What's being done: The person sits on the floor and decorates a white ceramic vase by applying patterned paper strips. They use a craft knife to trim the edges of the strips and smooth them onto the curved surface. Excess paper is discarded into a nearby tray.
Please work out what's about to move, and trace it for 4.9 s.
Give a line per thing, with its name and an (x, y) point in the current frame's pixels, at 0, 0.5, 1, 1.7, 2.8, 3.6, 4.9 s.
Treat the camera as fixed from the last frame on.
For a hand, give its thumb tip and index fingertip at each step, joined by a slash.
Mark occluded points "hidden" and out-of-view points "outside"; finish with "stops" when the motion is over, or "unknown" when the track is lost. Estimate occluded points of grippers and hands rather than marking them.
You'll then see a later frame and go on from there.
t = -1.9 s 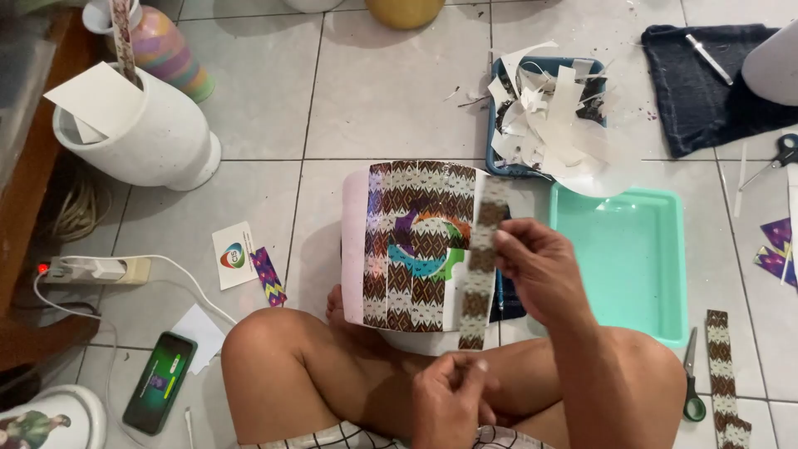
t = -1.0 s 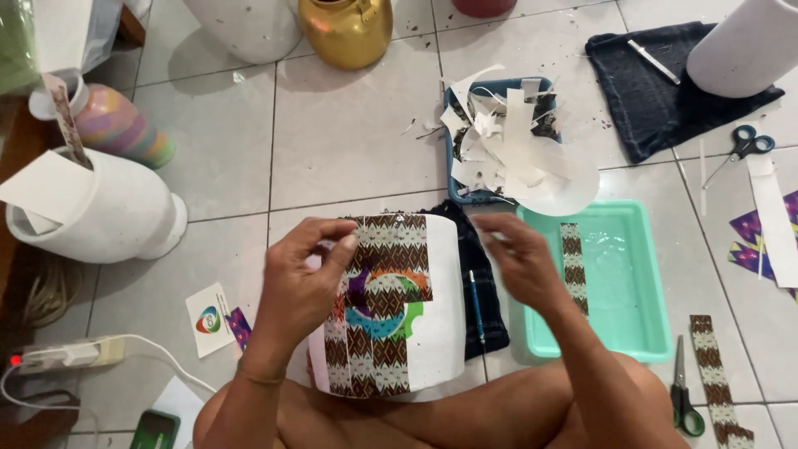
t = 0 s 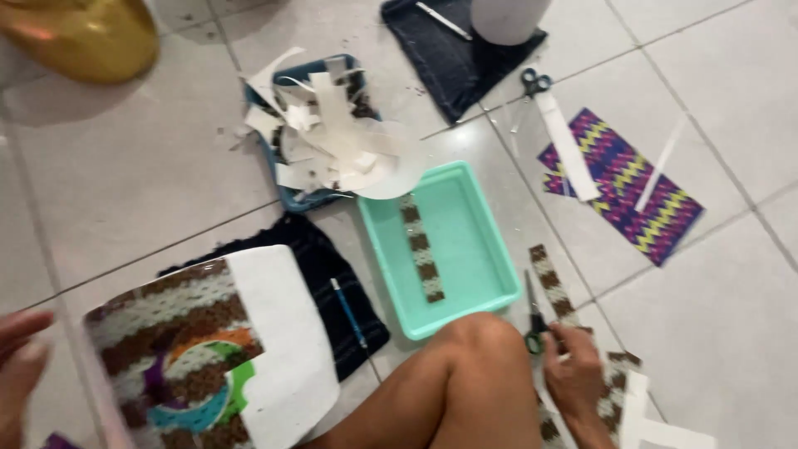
blue craft knife: (349, 313) (340, 295) (354, 227) (313, 247) (305, 245) (327, 229) (369, 279)
right hand: (546, 333)/(553, 321) (349, 320)/(356, 307) (358, 229)/(355, 223) (308, 245)/(303, 247) (302, 244)/(296, 247) (328, 229)/(320, 238) (372, 159)/(372, 158)

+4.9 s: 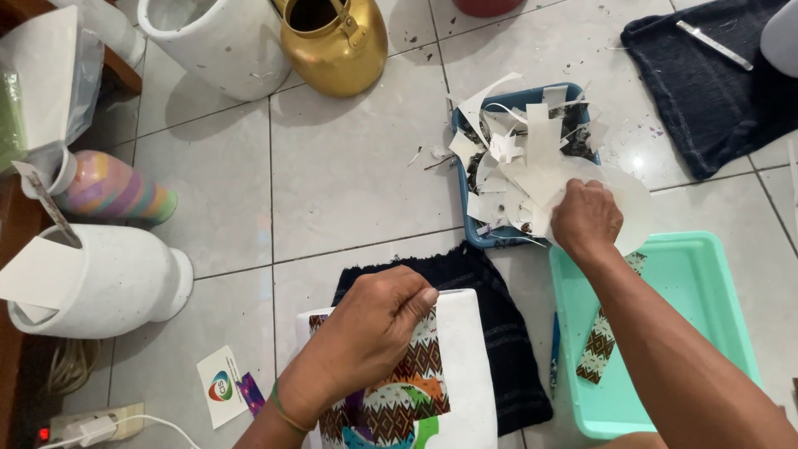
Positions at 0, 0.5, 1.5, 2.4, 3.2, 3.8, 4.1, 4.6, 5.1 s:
short brown-and-white patterned strip: (429, 360) (429, 360) (429, 360) (429, 360) (429, 360) (429, 360) (429, 360) (424, 362) (440, 373)
small white backing paper rectangle: hidden hidden hidden hidden (527, 347) (532, 349) (530, 348) (498, 322) (463, 348)
left hand: (435, 290)/(419, 320) (428, 298)/(440, 282) (429, 306)/(437, 278) (427, 304)/(436, 277) (410, 308)/(430, 279) (402, 301)/(432, 276) (405, 302)/(434, 282) (418, 333)/(441, 298) (434, 390)/(463, 344)
right hand: (572, 205)/(571, 202) (595, 214)/(581, 217) (590, 200)/(594, 201) (567, 158)/(564, 162) (547, 361)/(546, 339) (536, 374)/(531, 367) (512, 376)/(516, 358) (497, 339)/(487, 332) (474, 365)/(455, 371)

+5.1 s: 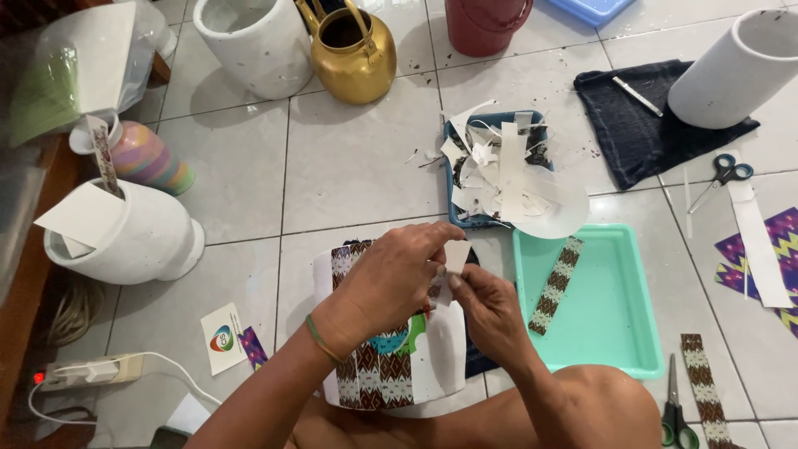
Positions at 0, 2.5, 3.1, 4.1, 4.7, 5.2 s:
long brown-and-white patterned strip: (555, 286) (549, 289) (559, 293) (417, 306) (416, 307) (419, 318)
short brown-and-white patterned strip: (434, 284) (620, 234) stops
left hand: (437, 265)/(457, 238) (244, 386)/(239, 380) (239, 378)/(238, 370) (242, 378)/(239, 370) (241, 378)/(239, 370) (276, 322)/(268, 305)
right hand: (458, 277)/(444, 285) (535, 271)/(575, 277) (557, 288)/(591, 273) (410, 324)/(437, 277) (410, 323)/(435, 276) (444, 373)/(456, 347)

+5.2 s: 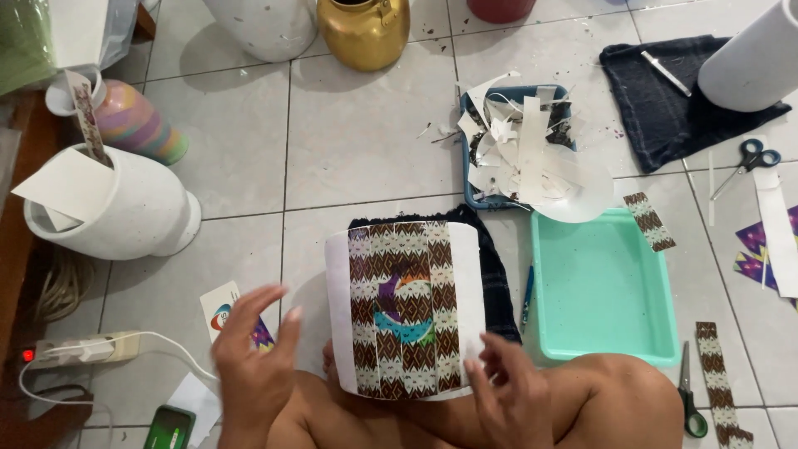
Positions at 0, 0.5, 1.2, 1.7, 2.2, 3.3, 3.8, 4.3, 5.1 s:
left hand: (293, 309)/(284, 291) (447, 263)/(447, 219) (438, 223)/(432, 212) (447, 227)/(441, 233) (458, 240)/(456, 249) (437, 223)/(439, 233) stops
right hand: (470, 364)/(482, 337) (430, 408)/(440, 364) (468, 385)/(475, 361) (460, 379)/(463, 364) (463, 361)/(459, 339) (455, 363)/(453, 365) (457, 368)/(454, 361) (453, 381)/(452, 365) (456, 381)/(455, 392)

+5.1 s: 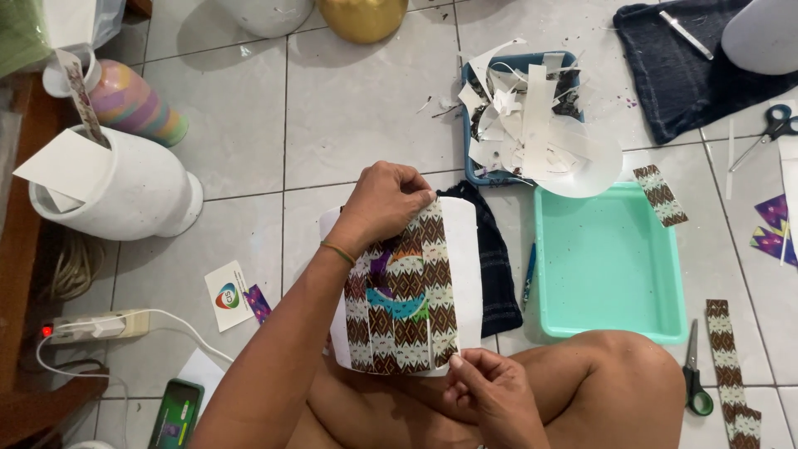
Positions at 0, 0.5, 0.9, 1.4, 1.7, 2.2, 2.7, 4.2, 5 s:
left hand: (430, 195)/(432, 202) (429, 194)/(431, 204) (434, 191)/(431, 204) (432, 195)/(432, 203) (431, 194)/(432, 202) (431, 195)/(431, 203) (431, 195)/(432, 202) (465, 295)/(448, 228) (467, 380)/(457, 305)
right hand: (452, 358)/(452, 369) (457, 347)/(456, 372) (460, 347)/(456, 370) (446, 362)/(454, 373) (446, 363)/(454, 373) (443, 366)/(451, 379) (441, 369)/(449, 381) (444, 378)/(449, 389) (445, 375)/(448, 394)

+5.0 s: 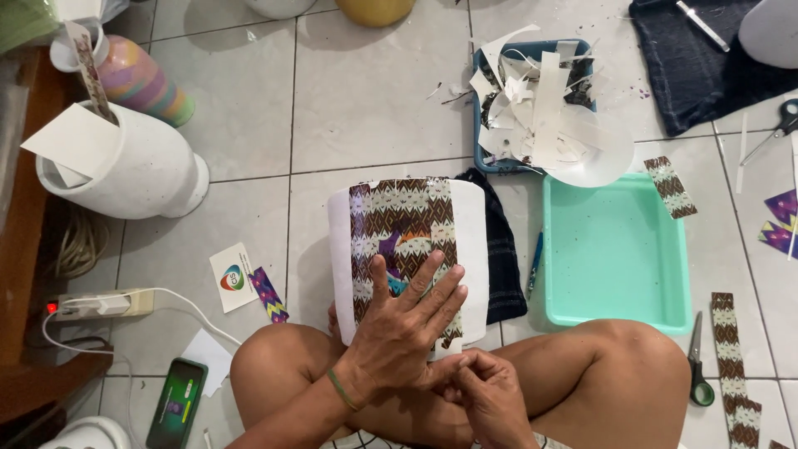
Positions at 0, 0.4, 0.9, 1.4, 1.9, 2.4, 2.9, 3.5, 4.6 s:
left hand: (475, 360)/(466, 287) (475, 360)/(466, 289) (472, 360)/(466, 290) (454, 361)/(459, 294) (454, 357)/(458, 294) (452, 355)/(457, 293) stops
right hand: (450, 358)/(453, 377) (449, 360)/(450, 379) (451, 362)/(453, 381) (446, 363)/(452, 381) (447, 364)/(451, 380) (447, 366)/(451, 381) (447, 371)/(449, 385) (447, 380)/(452, 397) (448, 383)/(453, 401)

